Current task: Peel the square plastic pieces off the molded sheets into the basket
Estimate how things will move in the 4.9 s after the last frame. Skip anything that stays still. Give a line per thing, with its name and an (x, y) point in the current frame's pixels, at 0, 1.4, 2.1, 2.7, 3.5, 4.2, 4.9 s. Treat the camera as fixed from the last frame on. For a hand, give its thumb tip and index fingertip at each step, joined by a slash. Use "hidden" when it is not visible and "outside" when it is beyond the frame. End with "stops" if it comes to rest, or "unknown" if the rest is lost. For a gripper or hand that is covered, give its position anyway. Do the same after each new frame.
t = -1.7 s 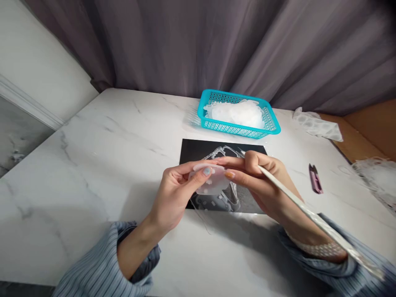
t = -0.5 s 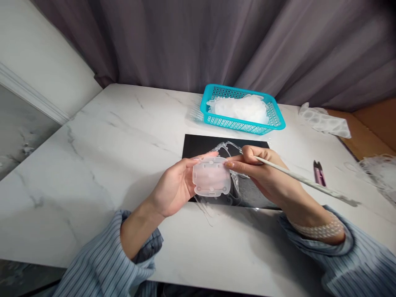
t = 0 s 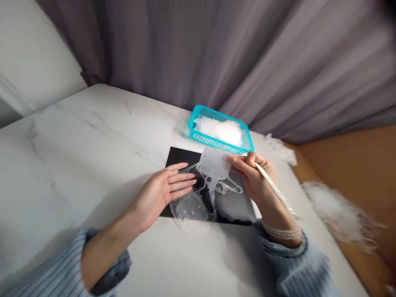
craft knife with long white wrapped handle: (272, 186) (277, 169) (234, 210) (236, 235) (217, 244) (310, 186) (265, 217)
translucent molded plastic sheet frame: (210, 190) (217, 181) (209, 181) (208, 180) (208, 180) (222, 180) (235, 182)
translucent square plastic piece: (189, 207) (205, 196) (200, 192) (200, 193) (200, 193) (258, 176) (205, 212)
translucent square plastic piece: hidden (190, 172) (182, 174) (206, 179) stops
left hand: (179, 168)/(189, 164) (192, 161)/(189, 157) (192, 222)/(195, 203) (190, 219)/(193, 206) (189, 221)/(193, 207) (188, 222)/(196, 202) (218, 205)/(218, 201)
right hand: (236, 156)/(256, 169) (281, 163)/(277, 167) (205, 203)/(200, 199) (207, 212)/(200, 211) (202, 216)/(190, 204) (276, 175)/(275, 174) (236, 193)/(236, 202)

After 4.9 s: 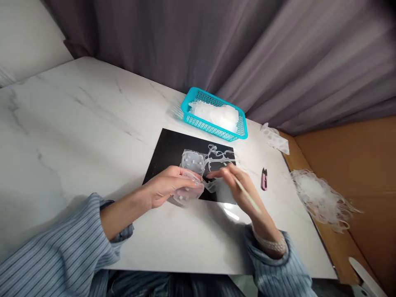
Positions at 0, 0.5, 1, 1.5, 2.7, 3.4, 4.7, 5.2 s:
craft knife with long white wrapped handle: (244, 193) (221, 204) (247, 215) (253, 208) (261, 209) (249, 178) (282, 203) (208, 155)
translucent molded plastic sheet frame: (215, 163) (215, 163) (215, 163) (215, 163) (215, 163) (215, 163) (201, 165) (192, 158)
translucent square plastic piece: (187, 187) (192, 186) (196, 182) (198, 184) (200, 178) (204, 165) hidden hidden
translucent square plastic piece: (193, 162) (193, 162) (193, 162) (193, 162) (193, 162) (193, 162) (181, 148) (180, 146)
left hand: (202, 182)/(203, 180) (204, 188)/(203, 175) (206, 178)/(204, 175) (206, 177)/(205, 172) (187, 170)/(208, 173) (192, 169)/(191, 156) (187, 175)/(185, 159) (187, 174)/(182, 158)
right hand: (220, 172)/(220, 181) (210, 182)/(219, 192) (212, 184)/(234, 197) (214, 180)/(235, 192) (228, 175)/(242, 190) (221, 154)/(239, 167) (250, 180)/(233, 176) (188, 154)/(183, 156)

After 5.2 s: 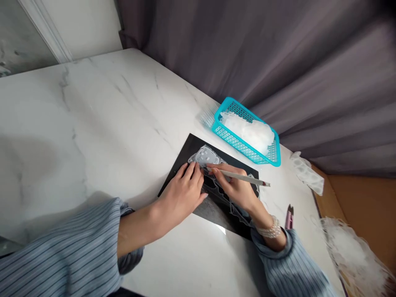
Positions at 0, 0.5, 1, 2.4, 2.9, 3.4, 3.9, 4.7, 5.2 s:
craft knife with long white wrapped handle: (238, 177) (239, 189) (234, 195) (299, 201) (240, 217) (247, 213) (260, 207) (239, 207) (236, 214)
translucent square plastic piece: (207, 158) (207, 158) (207, 158) (202, 188) (205, 193) (207, 206) (207, 204) (206, 206) (213, 209)
left hand: (206, 190)/(203, 170) (205, 189)/(203, 170) (205, 187)/(202, 170) (216, 181)/(221, 185) (212, 188)/(214, 201) (215, 188)/(222, 198) (208, 175)/(224, 196) (220, 200)/(218, 205) (220, 204)/(216, 218)
right hand: (214, 169)/(207, 168) (214, 176)/(206, 171) (210, 176)/(202, 168) (255, 175)/(245, 182) (215, 182)/(234, 199) (213, 184)/(235, 193) (219, 179)/(243, 189) (209, 185)/(230, 192) (213, 191)/(227, 204)

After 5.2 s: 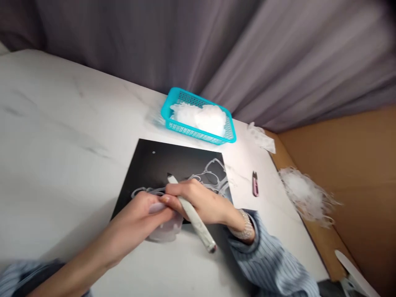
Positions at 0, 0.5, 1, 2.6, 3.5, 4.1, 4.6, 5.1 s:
craft knife with long white wrapped handle: (192, 214) (206, 169) (226, 198) (236, 189) (239, 189) (229, 182) (242, 168) (220, 200)
translucent molded plastic sheet frame: (198, 179) (189, 176) (197, 177) stops
translucent square plastic piece: (164, 222) (151, 199) (161, 198) (176, 180) (167, 190) (128, 159) (149, 173) (163, 186)
left hand: (180, 207)/(178, 224) (169, 187)/(169, 183) (158, 182)/(173, 174) (159, 185)/(176, 181) (162, 184)/(167, 196) (122, 157)/(121, 154) (142, 158)/(148, 160) (153, 168)/(160, 172)
right hand: (163, 201)/(183, 206) (195, 152)/(201, 166) (179, 175)/(182, 184) (191, 173)/(194, 179) (201, 168)/(211, 180) (204, 164)/(207, 171) (216, 148)/(208, 157) (175, 183)/(179, 187)

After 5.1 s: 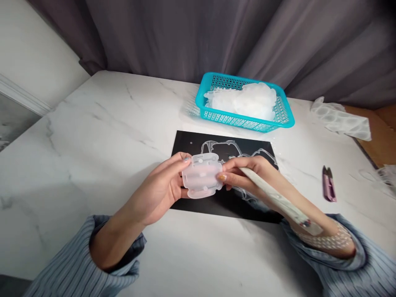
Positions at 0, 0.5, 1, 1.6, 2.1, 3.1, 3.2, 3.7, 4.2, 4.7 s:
craft knife with long white wrapped handle: (277, 197) (250, 201) (279, 201) (276, 197) (294, 175) (313, 207) (311, 206) (299, 206) (295, 209) (292, 200)
translucent square plastic piece: (202, 176) (202, 172) (205, 171) (213, 184) (219, 180) (220, 179) (220, 179) (218, 177) (217, 174) (215, 173)
left hand: (191, 156)/(198, 161) (194, 168)/(201, 146) (192, 168)/(203, 144) (199, 178)/(214, 152) (202, 179)/(212, 156) (205, 182)/(212, 154) (205, 181)/(214, 156) (204, 176)/(214, 155) (204, 174)/(215, 159) (202, 170)/(213, 159)
right hand: (215, 173)/(218, 178) (225, 183)/(212, 178) (225, 169)/(226, 168) (217, 176)/(231, 184) (225, 164)/(235, 178) (237, 168)/(241, 183) (236, 167)/(241, 181) (225, 172)/(239, 183) (227, 169)/(236, 179) (225, 172)/(228, 173)

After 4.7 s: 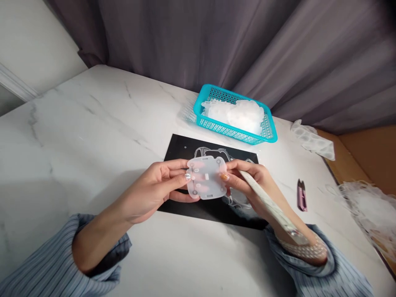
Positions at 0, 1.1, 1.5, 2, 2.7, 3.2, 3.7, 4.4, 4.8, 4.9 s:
craft knife with long white wrapped handle: (270, 205) (244, 192) (272, 204) (363, 255) (265, 154) (245, 117) hidden (377, 193) (285, 230) (298, 234)
translucent square plastic piece: hidden hidden hidden hidden hidden (243, 107) (242, 152) (263, 133) (219, 152) (220, 151)
translucent square plastic piece: (207, 177) (196, 178) (222, 204) (221, 200) (210, 196) (191, 163) (177, 142) (176, 150) (178, 161) (179, 161)
left hand: (196, 173)/(206, 164) (189, 167)/(184, 172) (198, 209)/(208, 210) (193, 224)/(214, 245) (187, 202)/(198, 212) (185, 171)/(179, 165) (153, 154)/(167, 144) (157, 154)/(164, 139) (169, 163)/(185, 143) (167, 160)/(185, 141)
right hand: (216, 177)/(219, 179) (218, 172)/(215, 171) (239, 187)/(219, 178) (273, 194)/(247, 179) (258, 132)/(248, 132) (244, 108)/(244, 104) (273, 130)/(257, 149) (292, 130)/(280, 124) (258, 192)/(238, 168) (270, 183)/(246, 159)

